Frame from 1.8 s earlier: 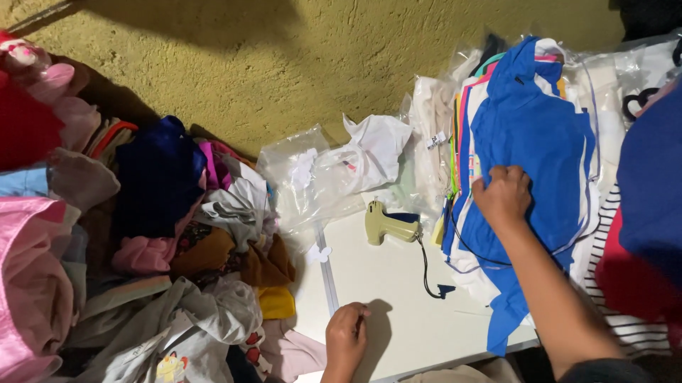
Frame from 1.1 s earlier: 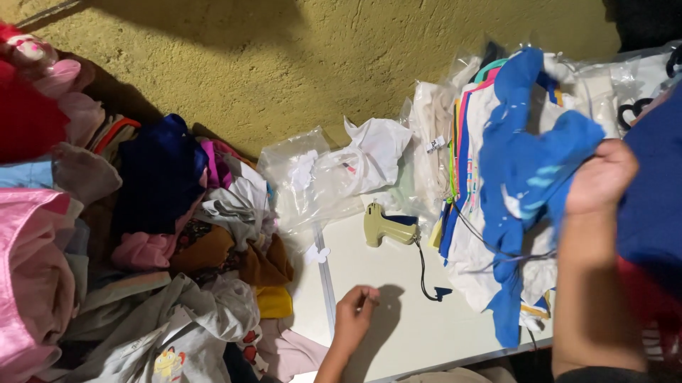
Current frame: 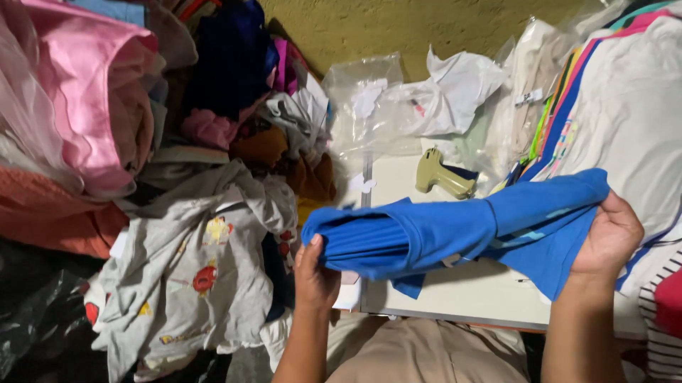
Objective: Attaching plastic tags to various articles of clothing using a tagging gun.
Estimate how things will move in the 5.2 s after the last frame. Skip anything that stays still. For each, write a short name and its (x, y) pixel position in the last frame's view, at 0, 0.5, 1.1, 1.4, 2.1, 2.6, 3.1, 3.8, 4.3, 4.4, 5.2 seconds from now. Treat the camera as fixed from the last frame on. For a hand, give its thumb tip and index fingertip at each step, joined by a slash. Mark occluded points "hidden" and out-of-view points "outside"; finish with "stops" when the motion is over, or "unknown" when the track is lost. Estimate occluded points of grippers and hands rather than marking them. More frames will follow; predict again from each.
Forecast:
blue printed T-shirt: (464, 232) (449, 264) (403, 277) (415, 266) (412, 266) (419, 297) (412, 294) (413, 290) (405, 288) (404, 288) (404, 300)
olive-green tagging gun: (440, 176) (440, 176) (440, 176) (440, 176) (440, 176) (440, 176) (440, 176) (440, 176) (429, 162) (431, 163) (461, 268)
left hand: (317, 241)/(328, 231) (308, 280)/(299, 275) (359, 300)/(346, 305) (347, 286)/(343, 288) (364, 269)/(368, 244) (388, 286)/(394, 274) (388, 276)/(395, 272) (391, 262)/(391, 259) (385, 262)/(387, 265) (385, 263)/(386, 266) (382, 264)/(377, 245)
right hand: (603, 194)/(591, 182) (596, 234)/(583, 231) (414, 280)/(409, 260) (485, 254)/(477, 241) (440, 264)/(434, 246) (462, 276)/(455, 249) (421, 271)/(420, 267) (416, 208)/(419, 201) (429, 180)/(440, 155) (432, 181)/(443, 156) (475, 296)/(440, 254)

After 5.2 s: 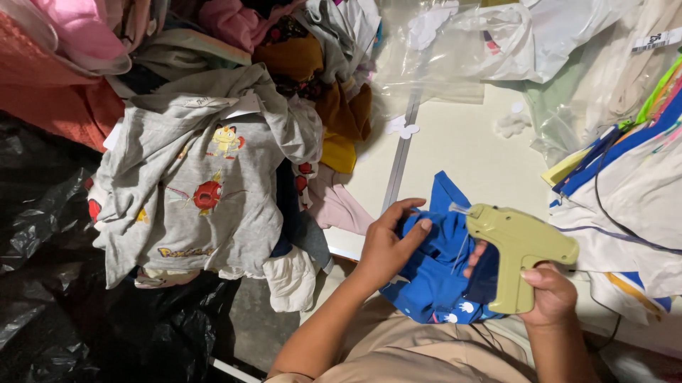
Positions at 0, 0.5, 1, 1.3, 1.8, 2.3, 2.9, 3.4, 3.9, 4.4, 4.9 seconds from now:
blue printed T-shirt: (442, 266) (438, 271) (437, 271) (438, 271) (442, 272) (445, 276) (434, 271) (434, 273) (437, 277) stops
olive-green tagging gun: (517, 245) (502, 250) (500, 255) (508, 264) (510, 259) (506, 260) (512, 276) (490, 272) (488, 271) (469, 274) (472, 274)
left hand: (427, 224)/(423, 203) (432, 222)/(433, 219) (436, 221)/(441, 222) (437, 226)/(440, 230) (440, 234)/(440, 231) (453, 250)/(446, 230) (424, 230)/(428, 209) (422, 230)/(425, 203) (425, 231)/(433, 206) (432, 235)/(421, 222) (431, 243)/(435, 230)
right hand: (527, 277)/(494, 225) (511, 282)/(482, 235) (511, 289)/(486, 239) (516, 301)/(497, 250) (525, 294)/(502, 251) (491, 287)/(494, 232) (504, 306)/(481, 242) (481, 303)/(465, 244) (478, 298)/(458, 249) (449, 294)/(452, 247) (452, 293)/(453, 250)

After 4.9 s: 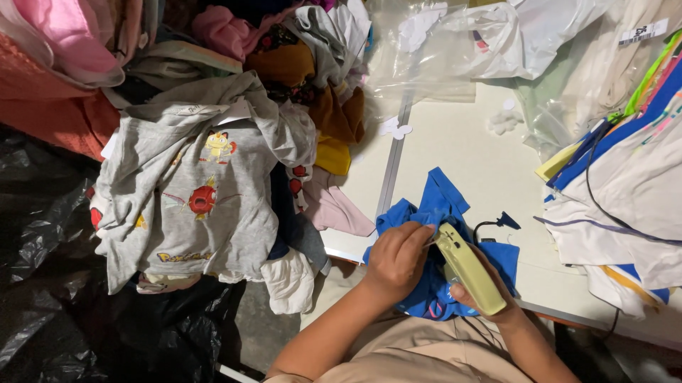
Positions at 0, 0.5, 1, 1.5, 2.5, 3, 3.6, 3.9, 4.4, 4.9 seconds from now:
blue printed T-shirt: (435, 274) (430, 272) (429, 275) (425, 263) (423, 231) (423, 235) (426, 252) (424, 252) (432, 259) (424, 269)
olive-green tagging gun: (469, 269) (473, 266) (472, 256) (451, 238) (458, 232) (461, 233) (463, 225) (463, 224) (473, 247) (470, 260)
small white paper tag: (402, 131) (402, 131) (402, 131) (402, 131) (402, 131) (402, 131) (400, 127) (400, 126) (427, 173) (426, 198)
left hand: (427, 239)/(429, 225) (419, 244)/(419, 220) (428, 236)/(425, 217) (408, 193)/(410, 175) (357, 62)/(347, 62) (358, 55)/(350, 44) (401, 142)/(398, 142) (407, 141)/(406, 142) (427, 179)/(427, 174) (429, 205)/(431, 197)
right hand: (451, 289)/(452, 246) (462, 288)/(465, 252) (458, 274)/(463, 241) (430, 245)/(451, 209) (439, 233)/(457, 203) (441, 234)/(458, 203) (442, 232)/(456, 203) (442, 231)/(457, 202) (447, 248)/(464, 217) (444, 272)/(455, 235)

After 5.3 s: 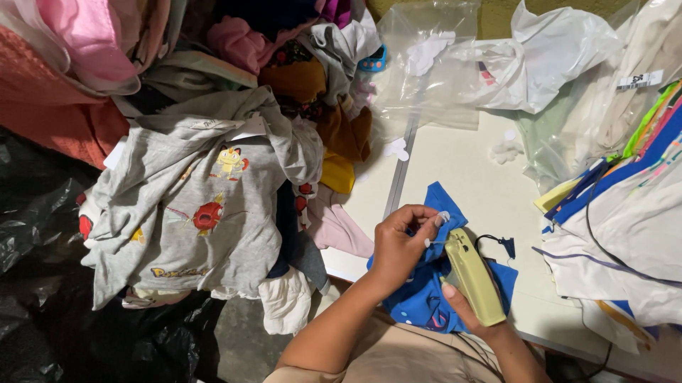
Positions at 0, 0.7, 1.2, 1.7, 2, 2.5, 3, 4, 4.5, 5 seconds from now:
blue printed T-shirt: (429, 282) (431, 289) (431, 289) (431, 288) (429, 286) (428, 290) (431, 280) (447, 263) (423, 262) (450, 253)
olive-green tagging gun: (474, 277) (477, 275) (477, 266) (475, 260) (475, 263) (481, 266) (490, 258) (497, 156) (522, 168) (522, 168)
left hand: (439, 221)/(437, 218) (434, 227)/(436, 223) (437, 230)/(436, 217) (436, 231)/(436, 214) (432, 227)/(435, 216) (438, 230)/(439, 222) (434, 223)/(434, 215) (410, 211)/(411, 199) (381, 204)/(380, 190) (447, 271)/(440, 232)
right hand: (449, 288)/(457, 251) (455, 289)/(468, 252) (455, 283)/(457, 253) (459, 282)/(457, 273) (460, 283)/(457, 248) (457, 271)/(451, 252) (476, 268)/(462, 254) (508, 178)/(518, 147) (442, 276)/(442, 238) (484, 258)/(477, 226)

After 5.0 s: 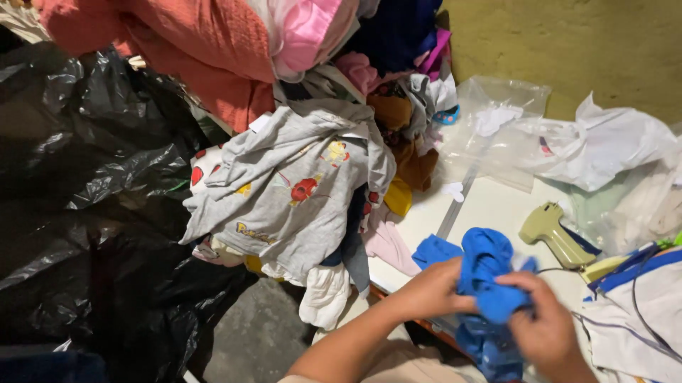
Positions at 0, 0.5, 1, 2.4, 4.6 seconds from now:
blue printed T-shirt: (488, 287) (468, 280) (444, 49) (374, 67) (374, 67)
white Captain America T-shirt: (641, 324) (641, 324) hidden outside (534, 351)
left hand: (478, 306)/(477, 272) (435, 258)/(442, 243) (385, 145)/(381, 120) (553, 352)/(573, 356) (411, 252)/(417, 246)
right hand: (511, 309)/(512, 277) (494, 286)/(492, 257) (472, 47)/(471, 16) outside outside

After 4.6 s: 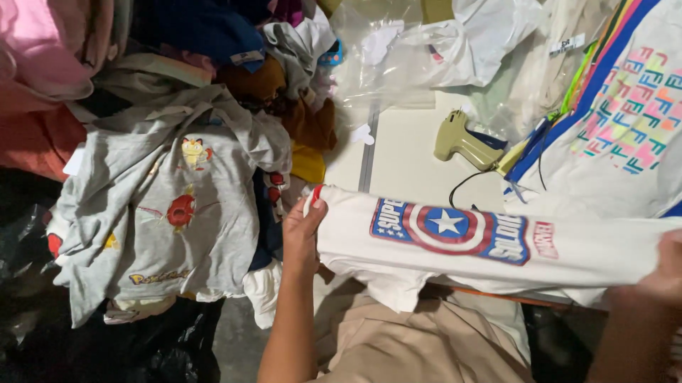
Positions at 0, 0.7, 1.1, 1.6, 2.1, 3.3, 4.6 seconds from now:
white Captain America T-shirt: (464, 239) (401, 287) (381, 284) (426, 276) (429, 271) (447, 266) (429, 280)
left hand: (319, 205)/(325, 195) (324, 265)/(331, 267) (323, 239)/(336, 231) (362, 250)/(365, 238) (377, 199)/(375, 191) (421, 265)/(426, 254) (429, 254)/(424, 251)
right hand: (627, 266)/(650, 242) (444, 255)/(450, 248) (430, 322)/(431, 311) (478, 256)/(480, 246) (482, 256)/(492, 240) (488, 220)/(492, 208) (446, 247)/(446, 235)

